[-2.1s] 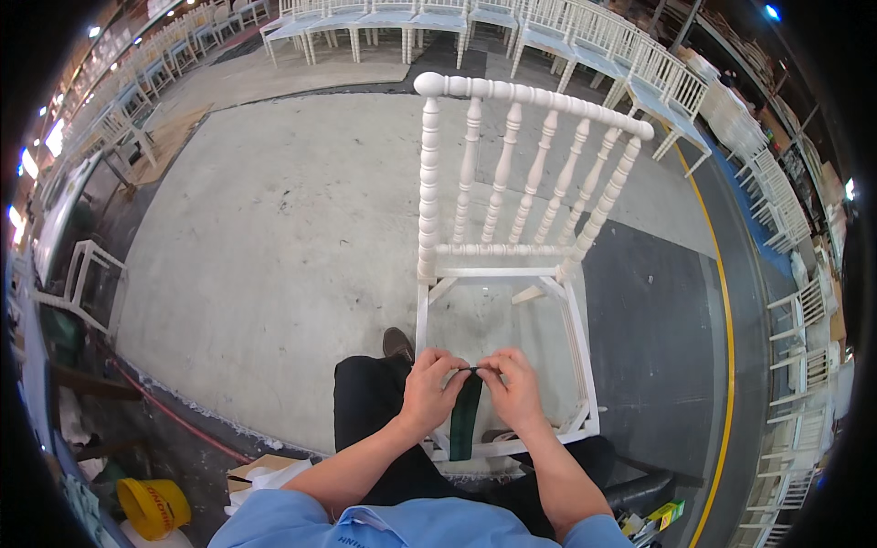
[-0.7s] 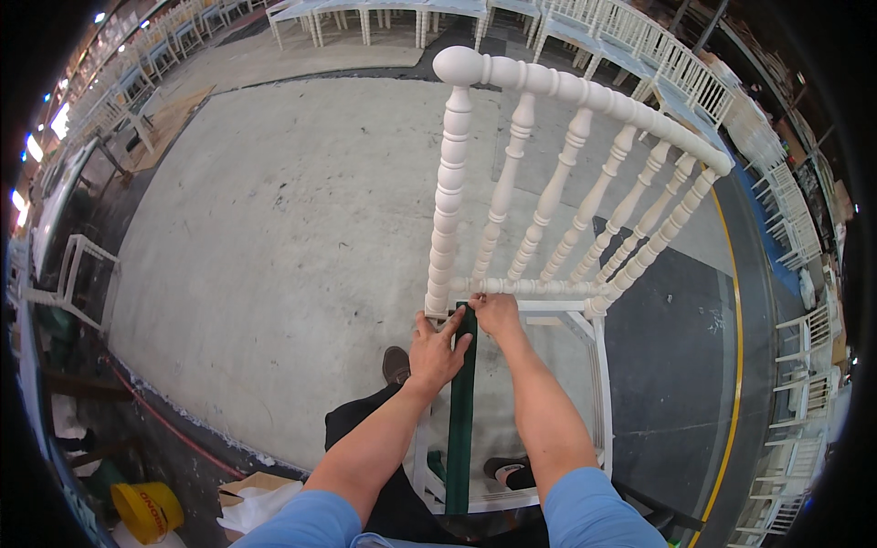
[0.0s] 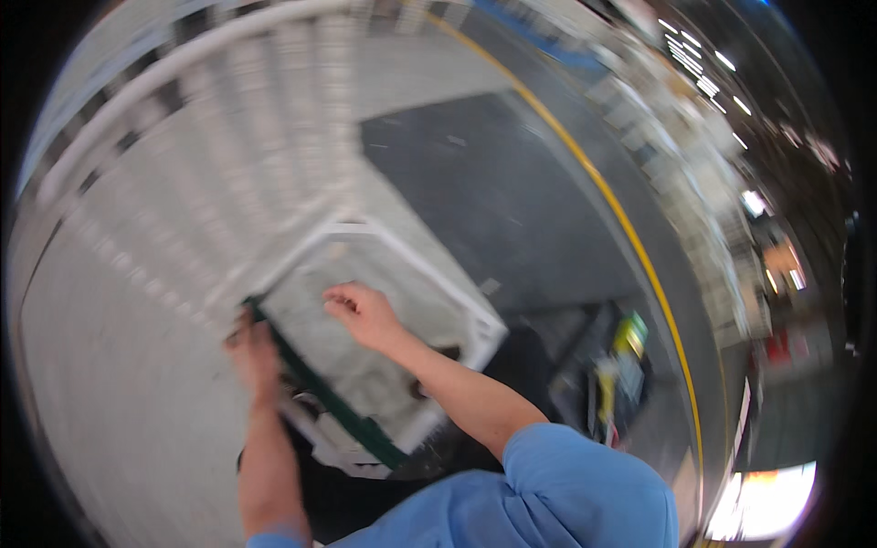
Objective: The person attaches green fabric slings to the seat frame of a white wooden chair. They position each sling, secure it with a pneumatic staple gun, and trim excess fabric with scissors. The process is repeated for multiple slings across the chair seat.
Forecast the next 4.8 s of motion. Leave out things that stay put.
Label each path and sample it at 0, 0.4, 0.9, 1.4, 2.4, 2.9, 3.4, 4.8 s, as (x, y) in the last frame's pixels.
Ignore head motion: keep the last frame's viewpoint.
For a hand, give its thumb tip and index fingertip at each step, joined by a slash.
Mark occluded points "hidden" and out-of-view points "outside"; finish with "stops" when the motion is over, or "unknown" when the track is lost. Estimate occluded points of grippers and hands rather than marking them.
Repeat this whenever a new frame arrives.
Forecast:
green fabric sling: (323, 390) (304, 388) (324, 384) (324, 378) (321, 382) (320, 380) (317, 397) (317, 397)
yellow pneumatic staple gun: (603, 390) (606, 386) (618, 357) (249, 341) (230, 337) (238, 347) (519, 405) (542, 420)
left hand: (262, 326)/(247, 308) (251, 318)/(237, 297) (258, 326)/(247, 308) (263, 324)/(249, 305) (261, 324)/(247, 304) (258, 320)/(245, 303) (354, 353)/(368, 346) (493, 430)/(477, 387)
right hand: (335, 305)/(335, 292) (602, 386)/(611, 383) (604, 351)/(611, 326) (275, 304)/(282, 298) (254, 301)/(266, 301) (278, 291)/(287, 290) (474, 318)/(434, 318) (619, 403)/(617, 405)

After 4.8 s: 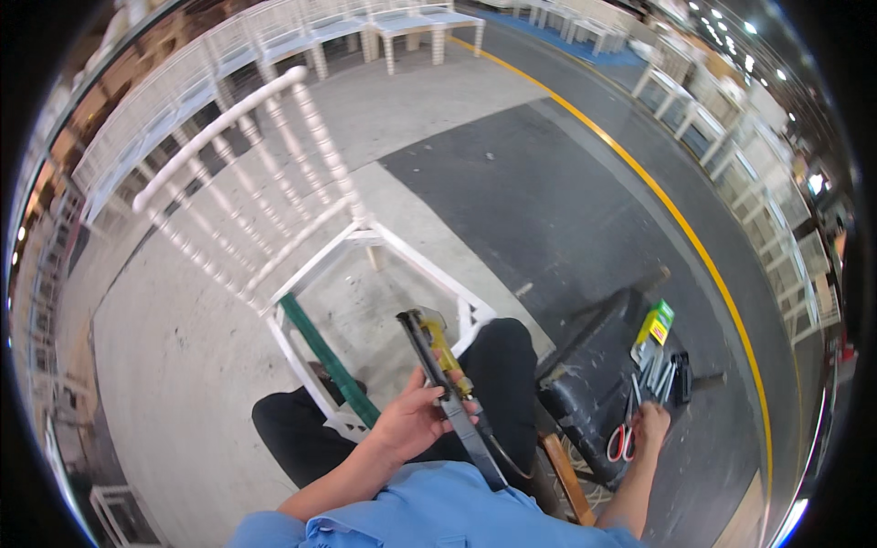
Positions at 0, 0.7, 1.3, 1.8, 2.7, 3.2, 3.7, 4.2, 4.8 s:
yellow pneumatic staple gun: (438, 363) (394, 348) (420, 348) (403, 341) (635, 359) (630, 378) hidden hidden hidden
strip of metal staples: (639, 393) (391, 356) hidden hidden hidden hidden hidden hidden hidden
left hand: (440, 392)/(442, 356) (435, 381)/(416, 349) (395, 369)/(423, 361) (393, 375)/(395, 363) (311, 351)/(308, 346) (291, 303)/(279, 295) (299, 309)/(296, 307) (298, 306)/(295, 303) (300, 311)/(287, 297)
right hand: (644, 404)/(641, 407) (419, 369)/(418, 363) (431, 305)/(410, 336) (400, 319)/(399, 344) (620, 362)/(624, 351) (611, 375)/(623, 364) (343, 299)/(340, 289) (300, 300)/(301, 294) (297, 289)/(305, 287)

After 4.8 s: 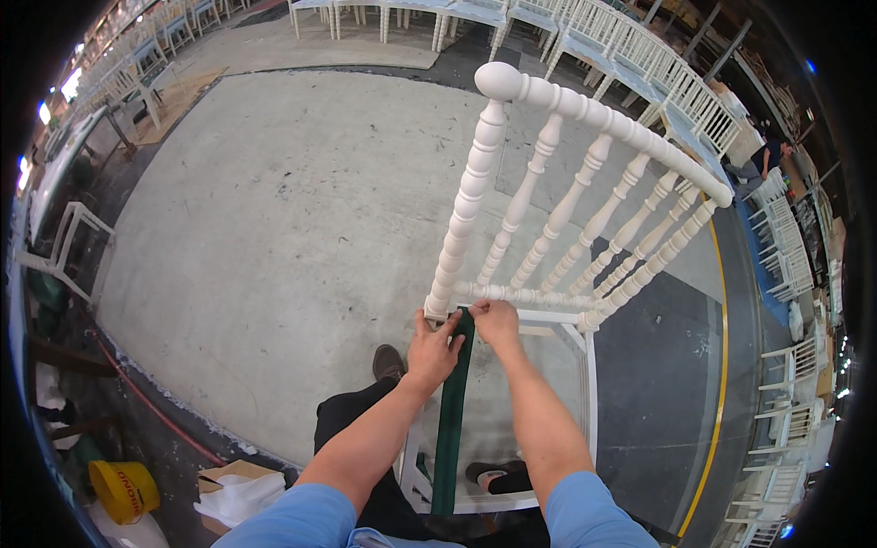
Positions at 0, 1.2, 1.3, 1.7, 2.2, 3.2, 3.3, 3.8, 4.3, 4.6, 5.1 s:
yellow pneumatic staple gun: hidden outside outside outside (643, 365) (494, 348) (495, 347) (489, 340) (484, 340) (487, 341) (520, 356)
left hand: (460, 338)/(460, 312) (450, 315)/(458, 293) (453, 315)/(460, 293) (453, 325)/(458, 307) (458, 330)/(465, 311) (460, 338)/(466, 315) (460, 337)/(466, 313) (460, 336)/(464, 316) (460, 335)/(460, 325) stops
right hand: (469, 306)/(474, 309) outside outside outside/(645, 544) (612, 385)/(631, 324) (478, 324)/(485, 330) (478, 323)/(485, 329) (473, 321)/(479, 325) (468, 322)/(472, 325) (472, 324)/(476, 327) (511, 341)/(513, 341)

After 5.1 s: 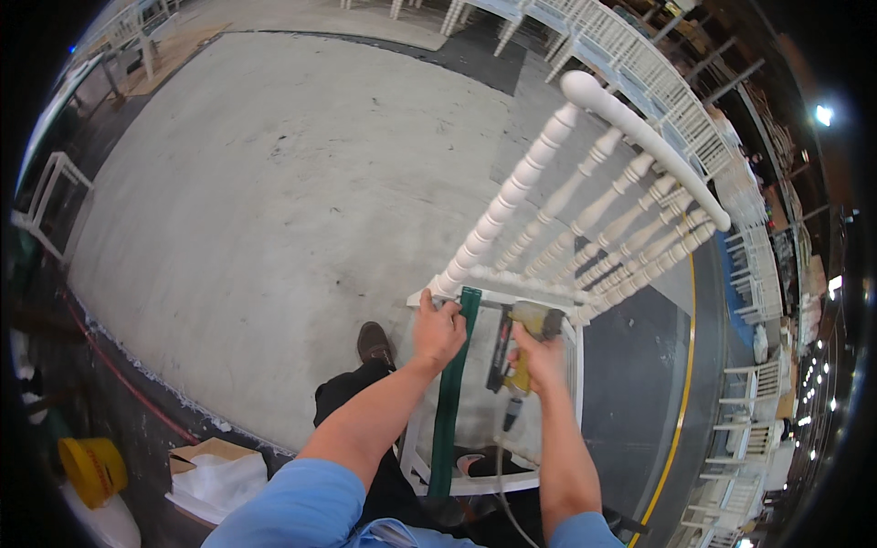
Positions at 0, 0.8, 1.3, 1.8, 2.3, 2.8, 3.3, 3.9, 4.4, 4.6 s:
green fabric sling: (448, 393) (436, 377) (449, 395) (434, 398) (468, 368) (463, 361) (464, 349) (467, 339) (436, 344) (423, 349)
yellow pneumatic staple gun: (523, 342) outside outside stops
white wooden spindle-back chair frame: (513, 300) (513, 300) (539, 301) (526, 290) (528, 264) (527, 256) stops
left hand: (458, 317)/(457, 307) (458, 332)/(462, 310) (450, 404)/(453, 416) (431, 465)/(436, 472) (463, 435)/(469, 441) (445, 464)/(437, 468) (467, 444)/(489, 414) (464, 445)/(484, 416) (429, 387)/(428, 369) (388, 370)/(389, 369)
right hand: (516, 327)/(516, 327) outside (583, 547)/(575, 545) (583, 537)/(589, 530) (510, 467)/(505, 460) (436, 440)/(434, 443) (434, 433)/(442, 421) (467, 406)/(451, 403) (444, 405)/(436, 403) (433, 414)/(428, 412)

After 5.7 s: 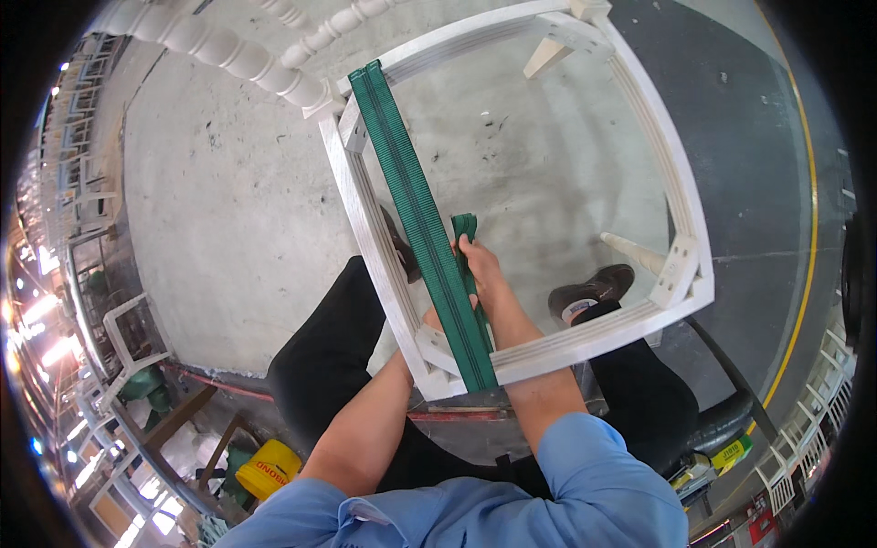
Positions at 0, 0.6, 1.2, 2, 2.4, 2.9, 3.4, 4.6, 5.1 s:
green fabric sling: (426, 230) (420, 208) (450, 201) (485, 192) (487, 190) (482, 190) (457, 195) (438, 249) (440, 243)
yellow pneumatic staple gun: (692, 474) (692, 474) (695, 501) (506, 452) (492, 458) (477, 497) outside (464, 532) (444, 529)
left hand: (477, 293)/(477, 300) (455, 260)/(463, 256) (471, 273)/(477, 273) (495, 272)/(494, 284) (495, 267)/(493, 284) (491, 269)/(496, 275) (491, 357)/(467, 311) (474, 319)/(492, 324) (477, 317)/(494, 323)
right hand: (465, 233)/(453, 247) (674, 461)/(678, 449) (688, 493)/(715, 477) (501, 417)/(518, 405) (491, 418)/(513, 400) (502, 438)/(513, 424) (564, 490)/(570, 469) (509, 417)/(520, 407) (507, 407)/(518, 396)

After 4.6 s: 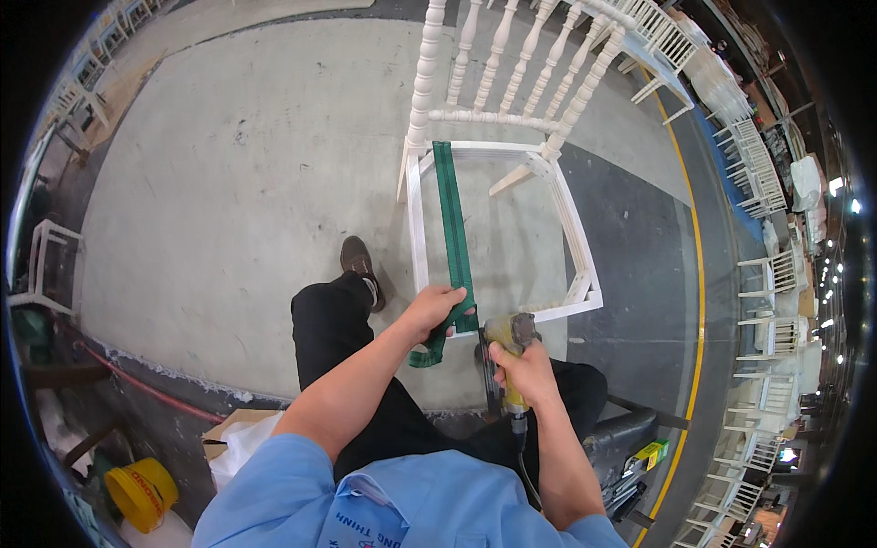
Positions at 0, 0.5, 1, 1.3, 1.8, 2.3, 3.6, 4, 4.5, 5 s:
green fabric sling: (455, 244) (456, 242) (455, 240) (453, 247) (445, 242) (442, 247) (437, 280) (444, 283) (449, 288) (449, 288)
yellow pneumatic staple gun: (508, 358) (498, 352) (483, 353) (615, 385) (625, 477) (631, 470) stops
red-handled scissors: (581, 514) (581, 514) (581, 514) (581, 514) (581, 514) (579, 514) (464, 378) (463, 380) (637, 468) (609, 503)
green fabric offcut: hidden hidden hidden hidden hidden hidden hidden hidden (475, 367) (455, 382)
left hand: (467, 288)/(471, 302) (468, 288)/(472, 302) (465, 285)/(469, 300) (473, 308)/(474, 313) (474, 333)/(476, 306) (459, 336)/(464, 310) (415, 354)/(420, 370) (430, 361)/(437, 372) (478, 364)/(477, 356) (459, 387)/(450, 373)
right hand: (491, 346)/(493, 348) (485, 347)/(488, 346) (471, 350)/(475, 347) (585, 379)/(582, 372) (621, 452)/(606, 452) (563, 515)/(581, 513) (464, 389)/(465, 369) (454, 387)/(457, 367) (601, 459)/(621, 460) (603, 482)/(615, 477)

